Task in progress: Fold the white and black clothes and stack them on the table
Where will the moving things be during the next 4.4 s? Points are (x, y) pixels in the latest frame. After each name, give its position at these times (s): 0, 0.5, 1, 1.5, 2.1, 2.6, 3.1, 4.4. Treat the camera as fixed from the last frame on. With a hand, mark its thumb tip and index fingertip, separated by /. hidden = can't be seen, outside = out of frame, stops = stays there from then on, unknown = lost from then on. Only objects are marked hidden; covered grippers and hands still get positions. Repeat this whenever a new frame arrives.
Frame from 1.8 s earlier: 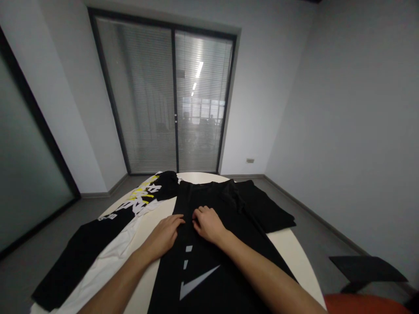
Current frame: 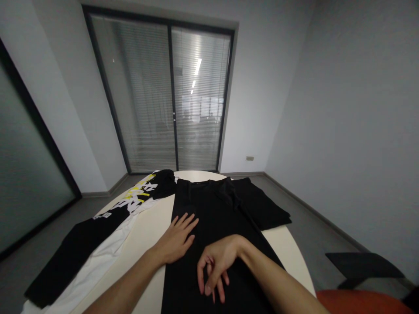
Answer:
black T-shirt with gray logo: (211, 231) (215, 225) (207, 238) (206, 244) (207, 243) (204, 244) (202, 243) (198, 242)
left hand: (194, 237)/(200, 221) (194, 242)/(198, 223) (171, 245)/(185, 229) (184, 238)/(187, 219) stops
right hand: (209, 302)/(206, 297) (191, 276)/(185, 240) (167, 310)/(169, 247) (219, 203)/(221, 195) (227, 201)/(230, 197) unknown

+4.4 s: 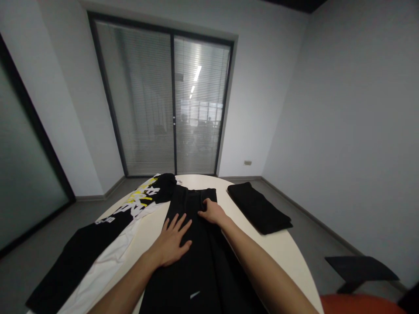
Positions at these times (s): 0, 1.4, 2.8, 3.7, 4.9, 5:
black T-shirt with gray logo: (203, 247) (205, 236) (202, 243) (207, 236) stops
left hand: (190, 242)/(192, 221) (187, 237)/(192, 225) (188, 250)/(205, 238) (202, 263)/(213, 249) outside outside
right hand: (200, 214)/(204, 204) (239, 254)/(234, 240) (219, 265)/(222, 263) (215, 229)/(212, 217) (225, 232)/(222, 222) (225, 229)/(226, 224)

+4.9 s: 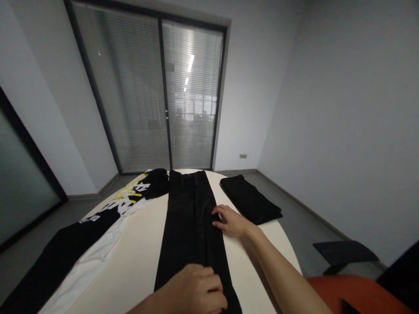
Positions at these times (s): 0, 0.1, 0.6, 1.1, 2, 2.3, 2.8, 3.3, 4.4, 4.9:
black T-shirt with gray logo: (192, 231) (192, 231) (195, 229) (196, 230) (195, 235) (192, 236) (193, 235) (195, 234) (200, 243) (205, 249)
left hand: (221, 312)/(221, 306) (225, 307)/(224, 305) outside/(236, 280) outside/(220, 258) (187, 274)/(199, 252) (201, 311)/(219, 287) outside (204, 281)/(207, 270) (196, 277)/(204, 250) (206, 282)/(207, 242)
right hand: (214, 224)/(212, 215) (214, 221)/(216, 216) (220, 220)/(225, 223) (207, 239)/(204, 215) (205, 239)/(200, 237) (208, 240)/(200, 232) (199, 236)/(192, 220) (203, 236)/(191, 225) (199, 232)/(195, 213) (206, 211)/(201, 209)

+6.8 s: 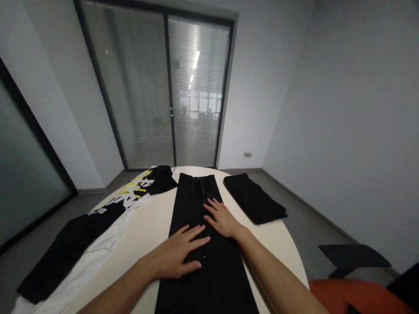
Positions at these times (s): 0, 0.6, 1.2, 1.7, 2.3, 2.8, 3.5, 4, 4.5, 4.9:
black T-shirt with gray logo: (207, 242) (206, 242) (215, 251) (214, 252) (214, 251) (214, 251) (210, 251) stops
left hand: (198, 270)/(211, 240) (196, 274)/(213, 253) (202, 300)/(223, 265) unknown
right hand: (205, 218)/(204, 206) (205, 220)/(202, 208) (217, 209)/(206, 204) (218, 207)/(211, 207) (218, 214)/(211, 212) (212, 214)/(206, 212) (202, 217)/(200, 214) (201, 212)/(201, 210) (203, 214)/(203, 210) (202, 215)/(199, 209)

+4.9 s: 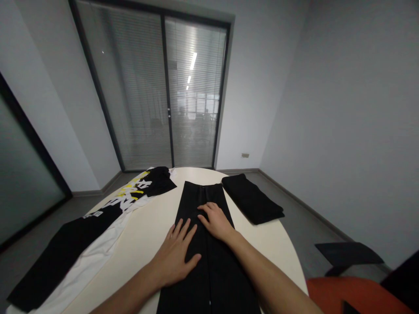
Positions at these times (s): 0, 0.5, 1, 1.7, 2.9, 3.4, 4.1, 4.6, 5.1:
black T-shirt with gray logo: (206, 251) (208, 251) (203, 245) (195, 233) (198, 210) stops
left hand: (198, 255)/(197, 227) (198, 257)/(201, 230) (192, 244)/(195, 223) (185, 230)/(186, 219) (186, 276)/(188, 253) (189, 259)/(192, 261) (178, 233)/(178, 234) (179, 228)/(180, 227) (177, 226)/(173, 230)
right hand: (200, 216)/(198, 210) (206, 217)/(205, 206) (206, 215)/(208, 205) (201, 221)/(205, 203) (204, 233)/(206, 230) (203, 280)/(198, 255) (216, 259)/(213, 236) (223, 240)/(221, 236) (215, 224)/(216, 224)

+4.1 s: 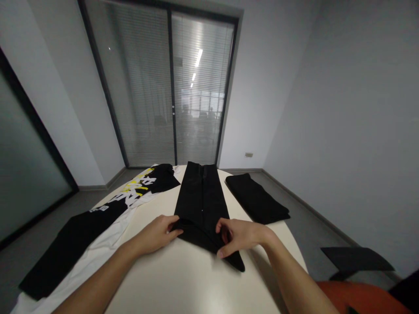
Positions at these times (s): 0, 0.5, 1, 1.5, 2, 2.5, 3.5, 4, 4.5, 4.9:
black T-shirt with gray logo: (202, 209) (203, 207) (202, 207) (201, 213) (201, 232) (201, 221) (201, 242) (202, 248) (202, 257) (201, 256)
left hand: (182, 231)/(182, 232) (183, 225)/(184, 225) (181, 223)/(177, 227) (181, 212)/(186, 211) (181, 244)/(182, 245) (180, 214)/(185, 207) (183, 225)/(183, 224) (181, 221)/(184, 215) (177, 230)/(177, 229) (180, 214)/(181, 212)
right hand: (220, 258)/(216, 235) (227, 239)/(225, 236) (220, 223)/(220, 223) (221, 211)/(220, 209) (223, 240)/(224, 237) (218, 208)/(217, 207) (217, 220)/(218, 220) (220, 215)/(218, 212) (224, 229)/(221, 227) (217, 213)/(215, 210)

